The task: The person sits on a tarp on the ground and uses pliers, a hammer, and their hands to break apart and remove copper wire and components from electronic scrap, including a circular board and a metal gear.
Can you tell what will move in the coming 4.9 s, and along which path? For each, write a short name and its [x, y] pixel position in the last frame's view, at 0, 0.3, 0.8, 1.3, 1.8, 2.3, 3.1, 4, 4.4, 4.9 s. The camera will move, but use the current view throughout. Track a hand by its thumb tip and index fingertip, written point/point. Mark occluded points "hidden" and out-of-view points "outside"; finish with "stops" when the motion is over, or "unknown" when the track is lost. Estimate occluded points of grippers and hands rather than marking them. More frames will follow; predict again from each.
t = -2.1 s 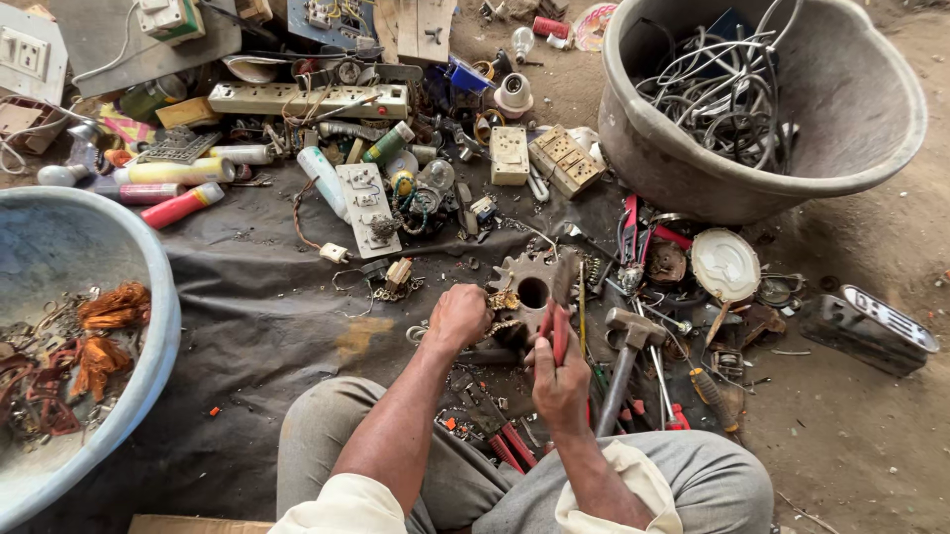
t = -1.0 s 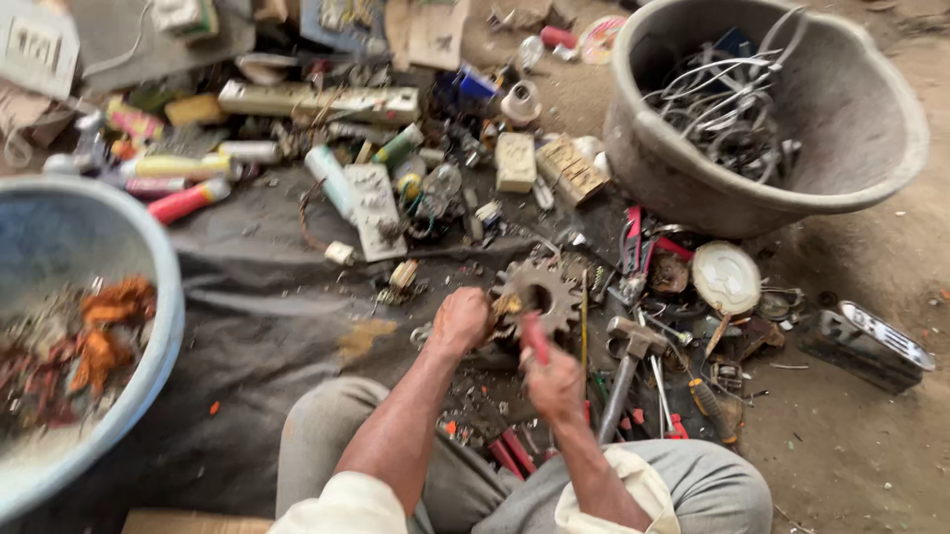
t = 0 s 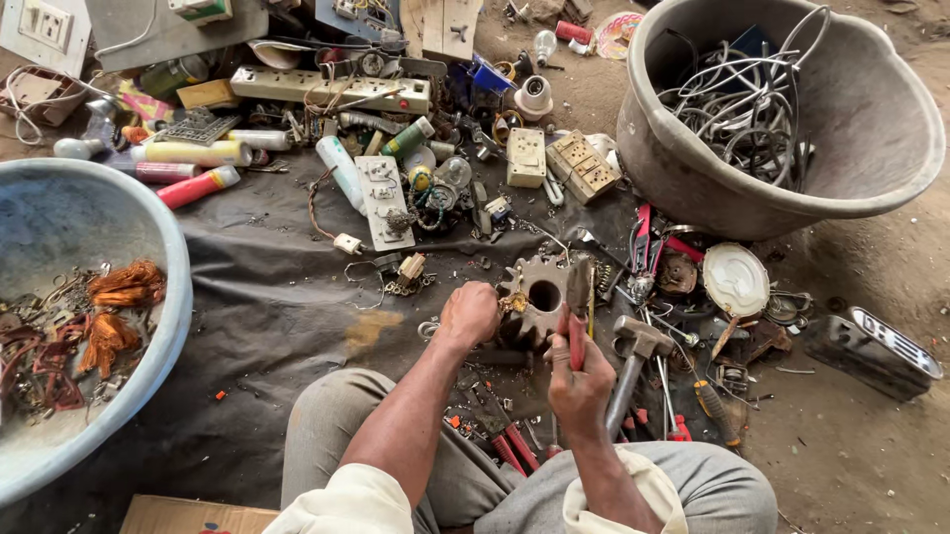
red-handled pliers: [576, 319] [533, 328] [536, 327] [516, 366] [497, 385] [497, 385] [497, 385] [499, 372] [543, 382] [518, 373]
circular circuit board: [514, 303] [508, 304] [506, 309] [486, 289] [487, 305] [494, 318] stops
small brown electronic component: hidden hidden hidden hidden hidden [547, 342] [521, 345] [491, 326] [486, 299] [510, 303]
left hand: [483, 309]/[486, 311] [484, 310]/[491, 307] [489, 301]/[490, 303] [474, 292]/[472, 295] [472, 298]/[470, 299] [542, 340]/[542, 331] [523, 342]/[523, 330] [495, 322]/[500, 315] [489, 294]/[491, 283] [508, 295]/[506, 283]
right hand: [555, 341]/[555, 330] [537, 349]/[535, 350] [528, 353]/[528, 357] [512, 392]/[512, 399] [532, 355]/[561, 342] [542, 351]/[541, 338] [530, 355]/[522, 348] [500, 386]/[512, 384] [550, 401]/[538, 392] [529, 420]/[513, 389]

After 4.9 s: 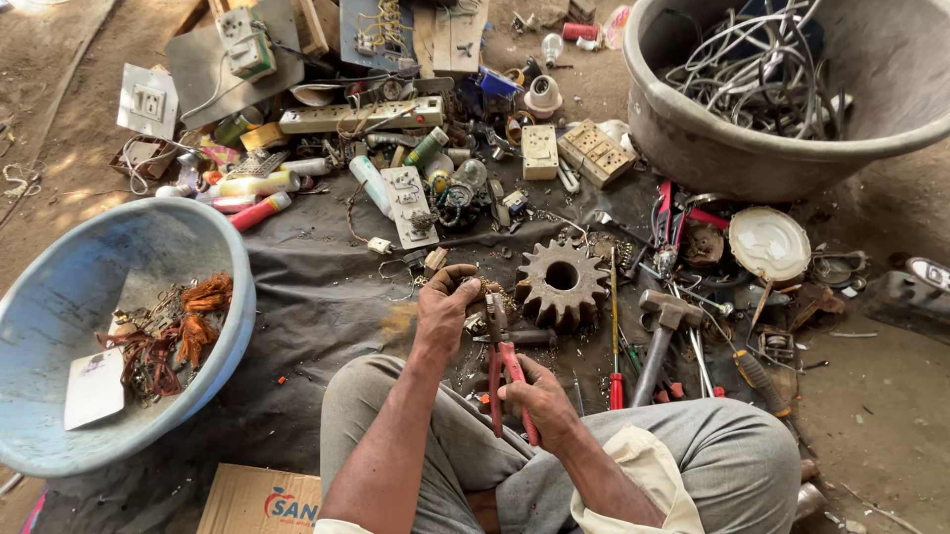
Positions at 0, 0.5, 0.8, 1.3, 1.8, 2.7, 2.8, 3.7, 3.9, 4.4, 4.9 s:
red-handled pliers: [502, 353] [498, 351] [494, 352] [495, 349] [501, 346] [503, 394] [510, 392] [511, 402] stops
circular circuit board: [484, 307] [484, 307] [484, 307] [484, 307] [484, 307] [484, 307] [484, 307] [484, 307] [484, 307] [495, 308] [639, 254]
small brown electronic component: [481, 286] [479, 289] [474, 290] [475, 291] [481, 288] [460, 290] [473, 294] [654, 180] outside hidden hidden
left hand: [476, 279]/[476, 269] [475, 283]/[471, 274] [470, 283]/[465, 279] [470, 284]/[465, 280] [473, 280]/[480, 279] [445, 276]/[462, 268] [466, 287]/[473, 267] [451, 291]/[450, 283] [453, 284]/[448, 279] [433, 282]/[437, 283] [411, 277]/[417, 278]
right hand: [504, 392]/[492, 366] [495, 378]/[487, 361] [488, 375]/[486, 368] [486, 369]/[489, 369] [496, 363]/[489, 361] [508, 415]/[517, 414] [508, 388]/[511, 387] [622, 279]/[615, 249] [538, 300]/[549, 280] [515, 302]/[512, 297] [675, 247]/[677, 241]

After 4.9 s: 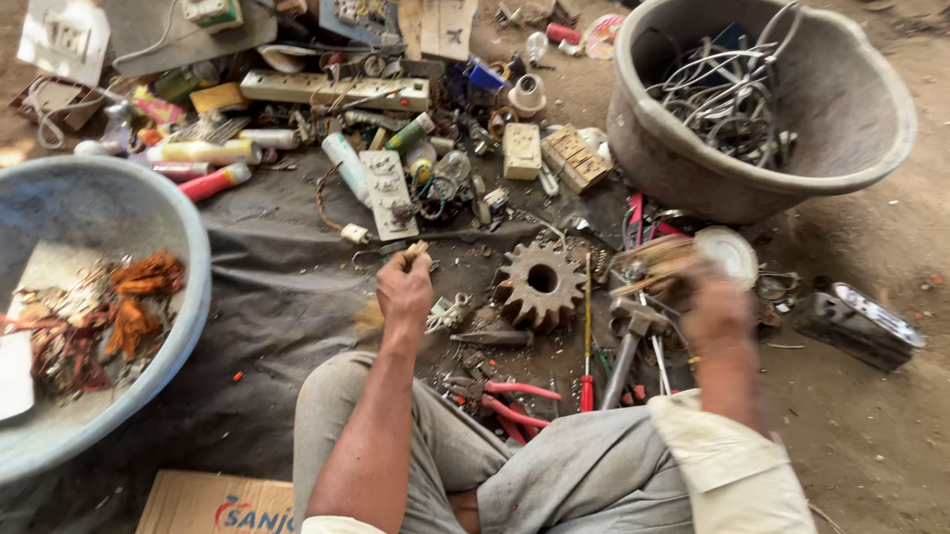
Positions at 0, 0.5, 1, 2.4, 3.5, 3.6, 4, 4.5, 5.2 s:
white electrical cord: [442, 316] [463, 299] [530, 293] [498, 267] [501, 324] [504, 321] [541, 305] [532, 301] [543, 252]
white electrical plug: [459, 303] [467, 292] [533, 309] [562, 307] [478, 398] [483, 411] [501, 384] hidden hidden
left hand: [423, 261]/[426, 262] [456, 305]/[448, 317] [515, 306]/[519, 320] [482, 272]/[486, 276] [450, 272]/[458, 278] [460, 268]/[467, 275] [506, 306]/[516, 314] [525, 361]/[532, 359] [504, 286]/[497, 293]
right hand: [686, 262]/[686, 256] [546, 323]/[543, 305] [539, 320]/[527, 296] [545, 299]/[552, 295] [541, 326]/[534, 306] [541, 320]/[536, 305] [559, 303]/[553, 311] [560, 306]/[556, 305] [569, 292]/[563, 274]

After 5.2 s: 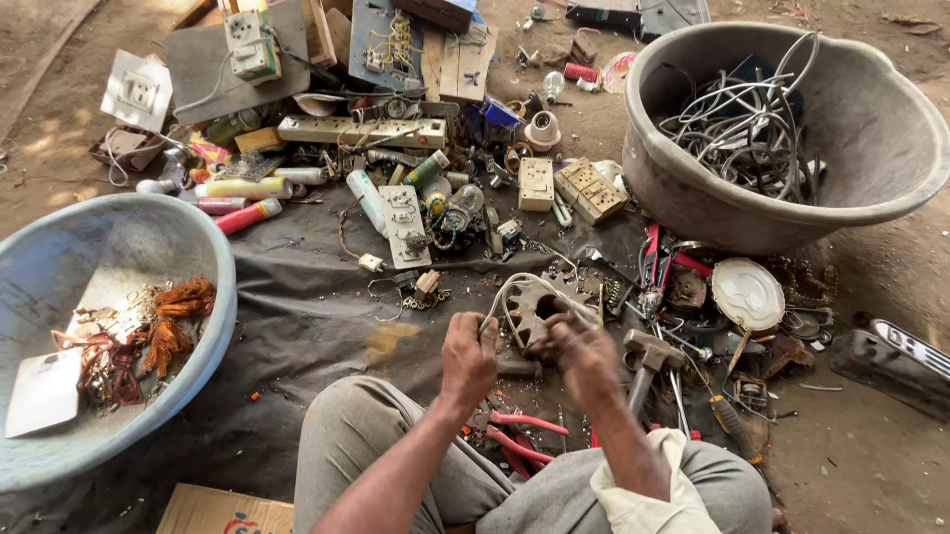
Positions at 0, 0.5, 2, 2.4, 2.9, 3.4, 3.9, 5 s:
white electrical cord: [522, 285] [533, 334] [504, 323] [491, 332] [487, 324] [531, 343] [525, 408] [554, 333]
white electrical plug: hidden hidden [522, 282] [489, 311] [486, 278] [540, 320] [603, 336] [597, 291]
left hand: [493, 318]/[488, 325] [484, 321]/[476, 336] [481, 328]/[469, 289] [458, 317]/[473, 323] [452, 291]/[468, 290] [521, 338]/[525, 330] [546, 399]/[555, 409] [514, 352]/[511, 312]
right hand: [554, 324]/[550, 307] [596, 317]/[583, 309] [520, 341]/[525, 339] [539, 348]/[523, 362] [519, 346]/[511, 311] [552, 308]/[549, 311] [628, 319]/[604, 308] [615, 290]/[603, 287]

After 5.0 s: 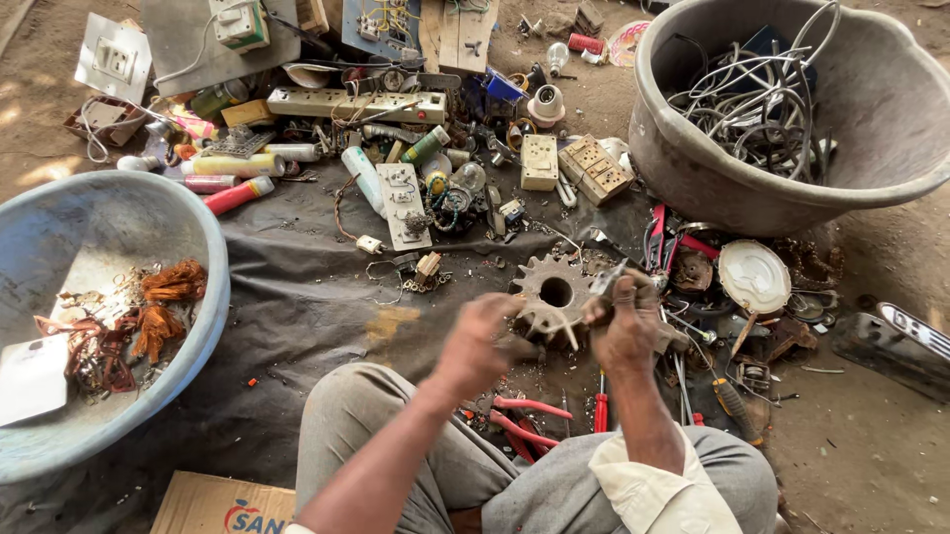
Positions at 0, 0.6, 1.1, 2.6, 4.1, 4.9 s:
white electrical cord: [564, 322] [478, 304] [447, 292] [415, 385] [415, 358] [394, 348]
white electrical plug: [610, 280] [680, 290] [579, 296] [572, 316] stops
left hand: [522, 341]/[520, 299] [337, 255]/[347, 256] [319, 253]/[343, 250] [550, 363]/[540, 367] [520, 332]/[528, 329] [480, 312]/[478, 311]
right hand: [629, 279]/[617, 276] [724, 284]/[683, 286] [596, 295]/[585, 291] [589, 300]/[582, 307] [589, 295]/[586, 290] [594, 292]/[574, 288]

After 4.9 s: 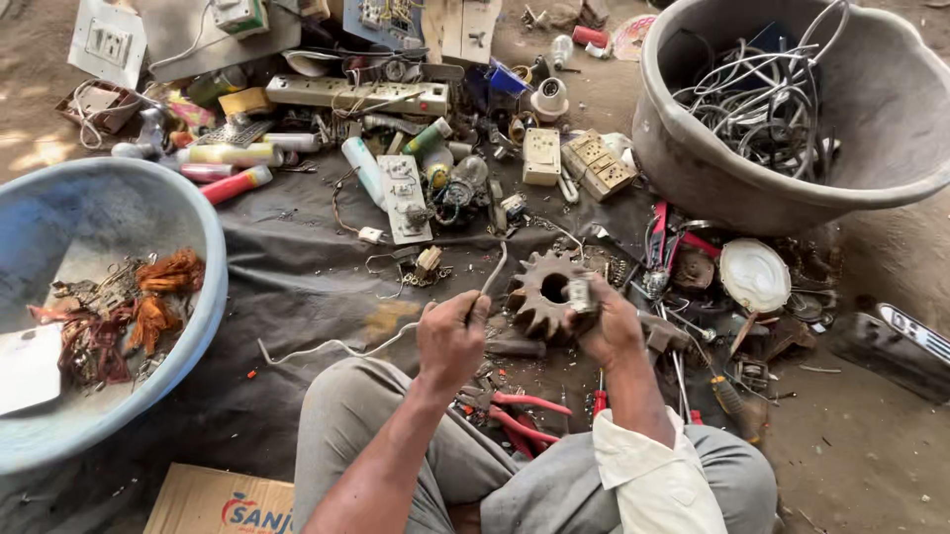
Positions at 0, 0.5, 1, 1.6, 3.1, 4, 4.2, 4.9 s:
white electrical cord: [398, 337] [389, 346] [409, 334] [546, 303] [419, 325] [422, 354] [423, 360] [449, 346]
white electrical plug: [580, 297] hidden hidden hidden [469, 332] stops
left hand: [484, 298]/[483, 298] [486, 306]/[482, 301] [494, 324]/[492, 313] [497, 310]/[498, 301] [312, 213]/[330, 223] [338, 231]/[346, 243] [336, 225]/[347, 236] [294, 206]/[313, 196]
right hand: [598, 275]/[577, 272] [490, 336]/[493, 302] [598, 278]/[591, 275] [635, 264]/[634, 255] [518, 405]/[539, 360] [505, 476]/[502, 484] [509, 476]/[504, 476] [575, 438]/[573, 423]

